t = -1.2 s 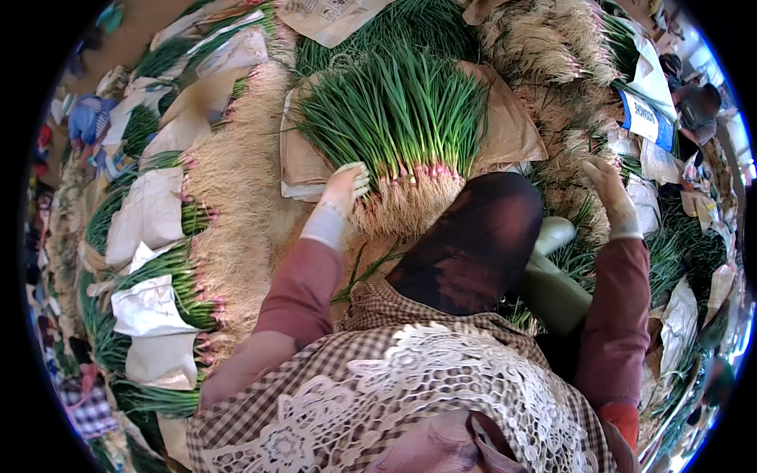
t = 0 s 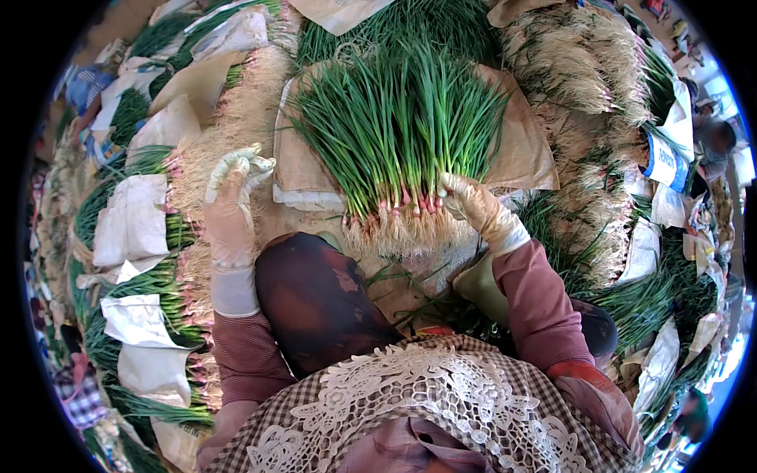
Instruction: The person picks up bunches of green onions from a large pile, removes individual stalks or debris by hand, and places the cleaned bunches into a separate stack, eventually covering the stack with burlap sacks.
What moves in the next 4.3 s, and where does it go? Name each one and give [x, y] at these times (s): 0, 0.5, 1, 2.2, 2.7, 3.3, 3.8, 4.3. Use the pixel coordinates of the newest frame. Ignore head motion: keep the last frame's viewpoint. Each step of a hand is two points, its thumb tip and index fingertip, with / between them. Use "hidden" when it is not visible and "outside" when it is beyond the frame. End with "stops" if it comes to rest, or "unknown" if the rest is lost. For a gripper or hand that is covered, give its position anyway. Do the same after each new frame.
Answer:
bunch of green onions: [400, 148] [400, 148] [400, 148] [391, 133] [426, 197] [390, 199] [396, 175] [236, 65]
single green onion stalk: [445, 160] [592, 149] [637, 283] hidden hidden hidden hidden hidden
brown burlap sack: [520, 142] [520, 142] [520, 142] [449, 86] [397, 99] [384, 94] [388, 74] [223, 7]
pale beige sack: [166, 125] [166, 125] [166, 125] [166, 125] [166, 125] [166, 125] [149, 140] [134, 184]
left hand: [237, 165]/[250, 149] [252, 162]/[263, 146] [196, 158]/[208, 138] [350, 157]/[339, 171] [422, 171]/[422, 167] [186, 103]/[184, 102] [175, 124]/[173, 114] [164, 203]/[163, 193]
right hand: [445, 174]/[439, 195] [655, 253]/[647, 241] [644, 278]/[643, 275] [479, 135]/[470, 144] [391, 146]/[406, 152] [411, 141]/[415, 135] [437, 109]/[450, 95] outside

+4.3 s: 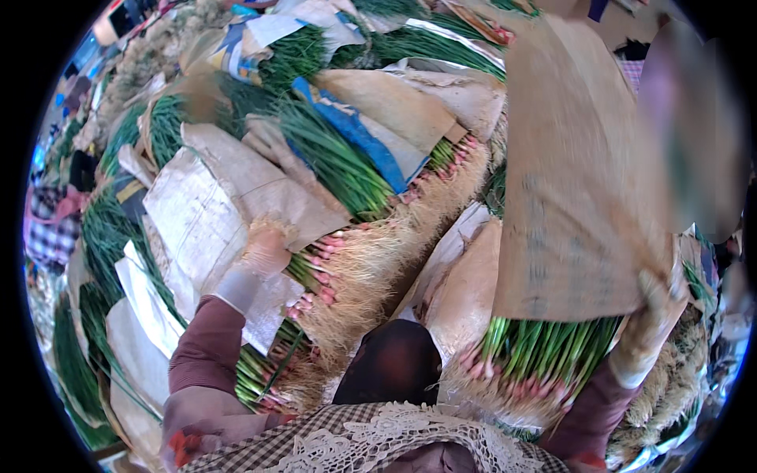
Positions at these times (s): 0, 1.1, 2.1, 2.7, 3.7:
bunch of green onions: [542, 349] [415, 162] [409, 159] stops
brown burlap sack: [574, 189] [354, 113] [377, 112] stops
pale beige sack: [263, 189] [305, 151] [305, 151] [305, 151] hidden
frayed tan and white sack: [464, 290] [464, 290] [504, 241] [519, 237] [496, 322]
left hand: [287, 249]/[293, 233] [345, 123]/[352, 109] [280, 139]/[280, 117] [257, 131]/[261, 118] unknown
right hand: [651, 276]/[658, 234] [338, 157]/[341, 149] [461, 249]/[464, 245] [510, 278]/[509, 274] [509, 405]/[511, 402]

